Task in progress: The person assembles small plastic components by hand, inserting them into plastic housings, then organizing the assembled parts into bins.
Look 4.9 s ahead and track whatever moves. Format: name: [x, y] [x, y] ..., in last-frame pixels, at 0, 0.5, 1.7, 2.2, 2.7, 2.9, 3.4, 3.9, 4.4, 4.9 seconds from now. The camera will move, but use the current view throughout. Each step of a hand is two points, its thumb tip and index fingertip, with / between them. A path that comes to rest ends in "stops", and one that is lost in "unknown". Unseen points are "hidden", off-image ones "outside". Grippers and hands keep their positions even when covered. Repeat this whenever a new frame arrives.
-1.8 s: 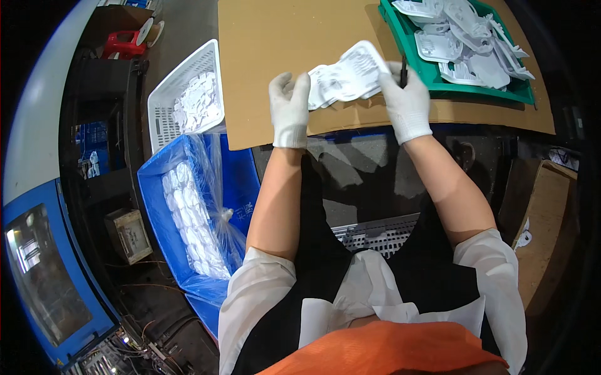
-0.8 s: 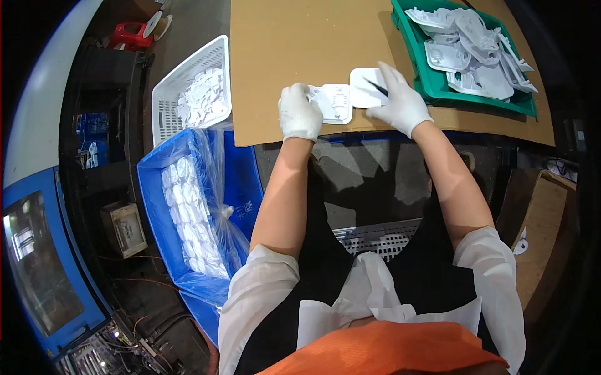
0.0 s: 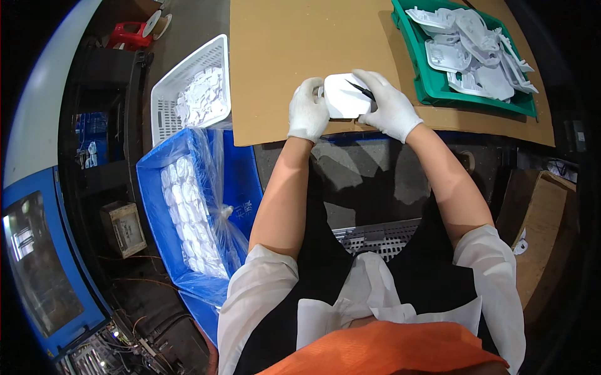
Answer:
white plastic housing: [347, 96] [346, 94] [324, 87] stops
white plastic housing: [428, 18] [428, 18] [428, 23] [369, 95] [356, 91] [367, 114] [353, 89] [352, 88] stops
thin black trimming knife: [362, 90] [359, 94] hidden [417, 92] [408, 85] [411, 82] [361, 101] [353, 102] [353, 103] [350, 98]
left hand: [319, 96]/[317, 83] [326, 98]/[322, 87] [322, 86]/[309, 78] [336, 84]/[338, 65] [346, 92]/[343, 67] [364, 126]/[355, 70] [365, 112]/[343, 73] [364, 108]/[339, 72] [366, 106]/[339, 72] [366, 101]/[335, 78]
right hand: [364, 116]/[358, 73] [362, 118]/[358, 73] [421, 25]/[430, 14] [392, 105]/[384, 88] [376, 93]/[384, 74] [385, 95]/[381, 82] [380, 111]/[368, 85] [377, 115]/[362, 94] stops

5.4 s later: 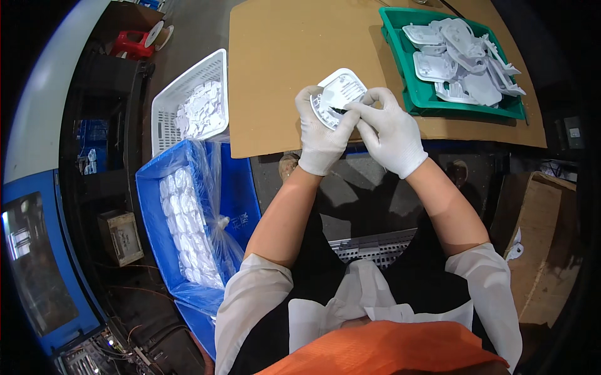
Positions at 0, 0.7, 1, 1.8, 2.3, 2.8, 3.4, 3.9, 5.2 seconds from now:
white plastic housing: [337, 96] [347, 103] [357, 114] [329, 102] [323, 100] [324, 104] [321, 104] [311, 104] [311, 104]
white plastic housing: [435, 67] [435, 67] [435, 67] [435, 67] [435, 67] [435, 67] [435, 67] [422, 63] [352, 143]
thin black trimming knife: [341, 111] [366, 117] [381, 105] [405, 98] [359, 113] [348, 118] [438, 67] [439, 69] hidden
left hand: [355, 113]/[323, 91] [372, 137]/[335, 91] [377, 145]/[344, 91] [323, 112]/[316, 82] [313, 98]/[297, 91] [315, 100]/[306, 94] [306, 101]/[277, 98] [331, 99]/[295, 82] [376, 126]/[376, 98]
right hand: [364, 123]/[353, 110] [363, 121]/[359, 106] [367, 109]/[370, 89] [385, 93]/[389, 93] [347, 119]/[350, 98] [342, 126]/[349, 103] [443, 74]/[446, 61] [436, 70]/[442, 63] [383, 104]/[376, 98]

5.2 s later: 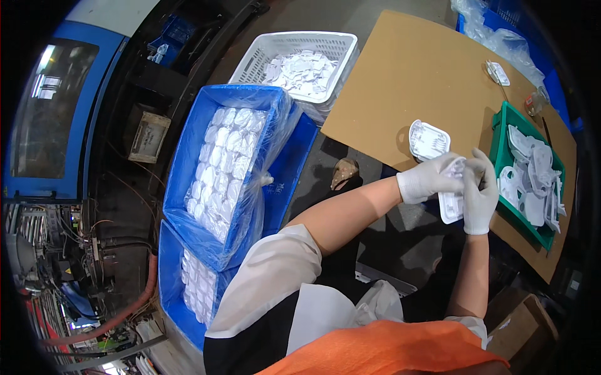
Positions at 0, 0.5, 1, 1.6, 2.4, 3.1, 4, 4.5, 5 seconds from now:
white plastic housing: [454, 190] [462, 162] [466, 160] [466, 160] [469, 160] [474, 175] [467, 157] [469, 159] [462, 156]
thin black trimming knife: hidden [482, 181] [446, 164] [441, 165] [444, 164] [447, 184] [474, 197] [448, 168] [441, 167]
left hand: [460, 188]/[469, 167] [451, 183]/[449, 132] [448, 184]/[442, 130] [449, 181]/[441, 133] [454, 182]/[440, 129] [447, 197]/[456, 152] [450, 190]/[434, 121] [452, 199]/[437, 127] [437, 204]/[431, 128]
right hand: [468, 174]/[466, 166] [467, 171]/[466, 158] [456, 185]/[457, 159] [450, 185]/[450, 162] [454, 185]/[453, 163] [447, 186]/[454, 178] [461, 188]/[466, 196] [456, 186]/[458, 158] [447, 188]/[447, 163]

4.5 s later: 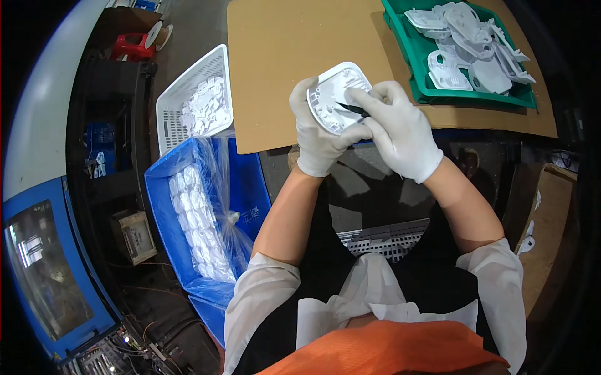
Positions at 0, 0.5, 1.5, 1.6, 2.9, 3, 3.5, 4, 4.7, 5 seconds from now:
thin black trimming knife: [354, 109] [344, 114] [354, 118] [354, 118] [400, 105] [408, 95] [354, 108] [344, 116] stops
left hand: [375, 139]/[315, 78] [369, 151]/[306, 86] [379, 144]/[316, 94] [379, 142]/[316, 94] [380, 129]/[326, 85] [376, 132]/[320, 80] [369, 115]/[312, 89] [373, 116]/[316, 93] [375, 120]/[315, 95] [376, 120]/[316, 95]
right hand: [376, 119]/[359, 90] [367, 129]/[347, 106] [376, 130]/[351, 113] [375, 129]/[352, 112] [374, 103]/[382, 106] [379, 94]/[386, 100] [374, 118]/[354, 96] [367, 129]/[345, 108] stops

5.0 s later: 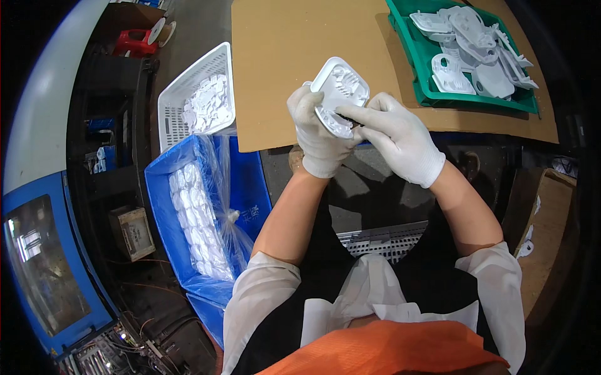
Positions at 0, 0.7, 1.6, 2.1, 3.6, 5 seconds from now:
white plastic housing: [339, 96] [341, 93] [357, 93] [334, 89] [319, 85] [319, 85]
white plastic housing: [452, 75] [452, 75] [452, 75] [452, 75] [452, 75] [448, 57]
thin black trimming knife: [348, 119] [422, 105] [423, 92] [377, 104] [469, 75] hidden
left hand: [379, 122]/[320, 95] [383, 133]/[310, 87] [321, 98]/[276, 81] [289, 89]/[309, 79] [279, 95]/[282, 88] [376, 92]/[345, 66]
right hand: [367, 130]/[345, 110] [390, 96]/[403, 103] [388, 88]/[384, 79] [365, 81]/[359, 80] [462, 79]/[474, 82] [452, 50]/[453, 41]

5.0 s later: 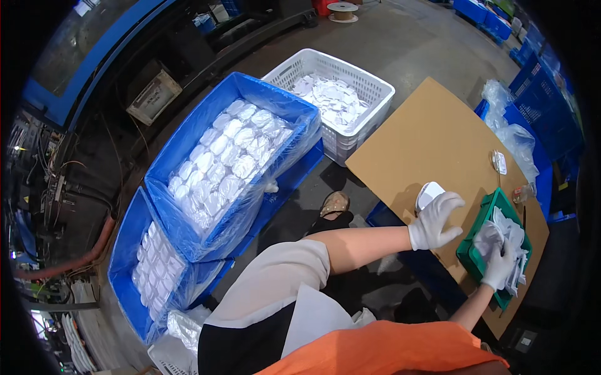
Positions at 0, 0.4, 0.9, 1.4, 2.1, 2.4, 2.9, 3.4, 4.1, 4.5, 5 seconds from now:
white plastic housing: [490, 244] [449, 231] [446, 240] [443, 217] [445, 220] [445, 219] [447, 219] [446, 219] [446, 230] [447, 211] [424, 192]
thin black trimming knife: hidden [468, 246] [469, 245] [447, 231] [442, 229] [441, 229] [442, 229] [443, 228] [462, 258] [454, 244] [425, 216]
left hand: [456, 228]/[461, 204] [451, 221]/[450, 211] [437, 254]/[457, 209] [436, 235]/[446, 200] [436, 234]/[449, 201] [436, 232]/[448, 202] [439, 234]/[449, 201] [439, 236]/[447, 203] [435, 257]/[450, 215] [440, 227]/[446, 185] [419, 180]/[417, 168]
right hand: [492, 242]/[497, 238] [458, 235]/[458, 227] [460, 235]/[456, 225] [447, 243]/[460, 226] [443, 245]/[449, 229] [444, 245]/[448, 229] [445, 246]/[449, 230] [445, 246]/[449, 231] [449, 246]/[456, 246] [449, 235]/[459, 219] [422, 217]/[442, 201]

